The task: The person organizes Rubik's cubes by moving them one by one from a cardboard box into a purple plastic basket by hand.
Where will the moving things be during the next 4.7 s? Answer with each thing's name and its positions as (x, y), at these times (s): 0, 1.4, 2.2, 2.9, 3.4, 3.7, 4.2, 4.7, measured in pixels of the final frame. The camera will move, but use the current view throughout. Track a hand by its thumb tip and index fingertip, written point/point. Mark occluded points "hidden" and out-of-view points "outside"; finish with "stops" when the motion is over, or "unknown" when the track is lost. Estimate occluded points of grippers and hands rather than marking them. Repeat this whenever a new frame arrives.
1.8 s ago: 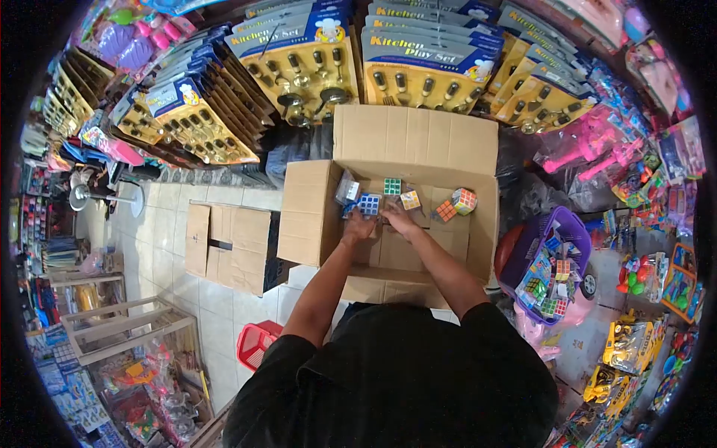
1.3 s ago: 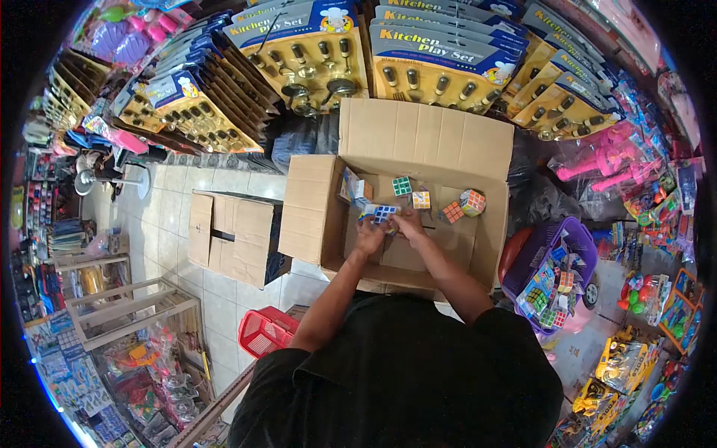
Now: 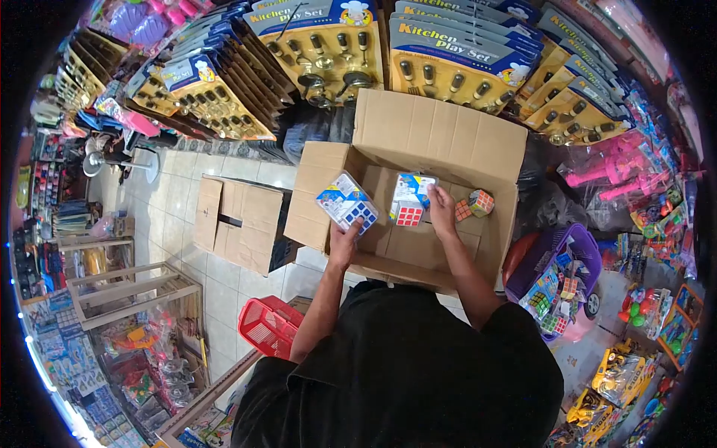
blue-faced cube in carded packet: (347, 205) hidden (348, 232) (479, 288) (558, 291) (565, 288) (576, 262) (590, 246)
red-faced cube in carded packet: (411, 199) (343, 215) (374, 228) (500, 309) (563, 312) (567, 304) (600, 281) (609, 270)
green-faced Rubik's cube: hidden (410, 180) (396, 262) (500, 339) (561, 331) (564, 318) (592, 297) (603, 283)
left hand: (359, 219)/(354, 208) (325, 237)/(349, 218) (363, 253)/(370, 231) (477, 309)/(479, 291) (554, 303)/(552, 294) (561, 297)/(557, 293) (570, 259)/(569, 258) (589, 235)/(587, 235)
right hand: (430, 187)/(425, 190) (404, 191)/(418, 173) (394, 283)/(396, 258) (501, 360)/(524, 320) (568, 342)/(569, 323) (571, 329)/(571, 311) (596, 306)/(598, 291) (607, 288)/(610, 281)

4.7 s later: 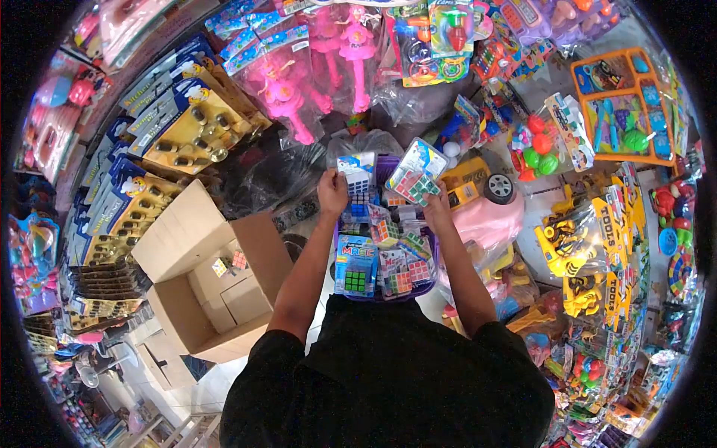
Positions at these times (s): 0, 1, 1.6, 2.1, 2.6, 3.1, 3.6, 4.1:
red-faced cube in carded packet: (416, 170) (355, 171) stops
green-faced Rubik's cube: (423, 189) (364, 190) (354, 202) stops
left hand: (341, 172)/(341, 175) (351, 188)/(340, 176) (345, 205)/(339, 196) (333, 253)/(331, 249) (333, 311)/(335, 311) (331, 338)/(329, 336) (324, 348)/(321, 342) (308, 378)/(306, 372)
right hand: (425, 194)/(430, 180) (371, 196)/(374, 166) (362, 205)/(369, 189) (365, 275)/(365, 267) (352, 318)/(346, 313) (353, 329)/(359, 321) (342, 354)/(342, 348) (324, 388)/(324, 383)

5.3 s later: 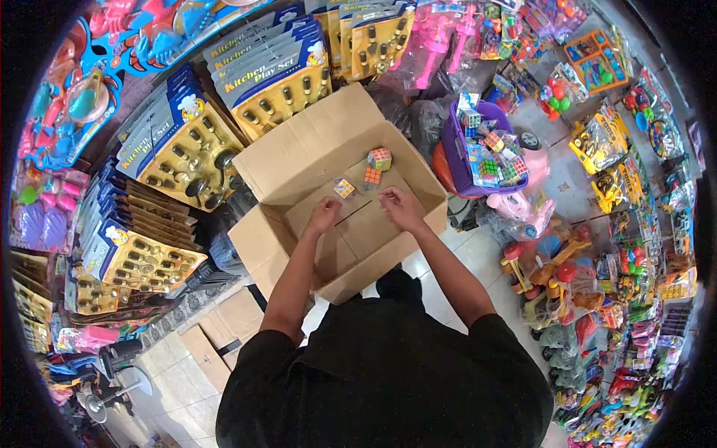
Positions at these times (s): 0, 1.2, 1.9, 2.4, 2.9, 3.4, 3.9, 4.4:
small yellow-faced Rubik's cube: (344, 189) (344, 192) (335, 192) (320, 205) (338, 213) (436, 221) (507, 241) (508, 200)
orange-faced Rubik's cube: (372, 177) (367, 174) (347, 186) (333, 195) (346, 207) (451, 223) (519, 246) (523, 203)
large white-edged Rubik's cube: (380, 159) (380, 159) (377, 161) (351, 162) (362, 203) (477, 233) (538, 251) (545, 208)
left hand: (339, 205)/(338, 202) (350, 204)/(338, 187) (351, 199)/(337, 185) (333, 210)/(319, 193) (353, 222)/(342, 201) (440, 234)/(447, 208) (515, 247)/(505, 236) (517, 202)/(505, 197)
right hand: (380, 198)/(380, 196) (367, 184)/(373, 169) (376, 170)/(378, 157) (359, 172)/(361, 153) (370, 208)/(373, 182) (489, 239)/(464, 223) (548, 256)/(527, 247) (550, 211)/(535, 205)

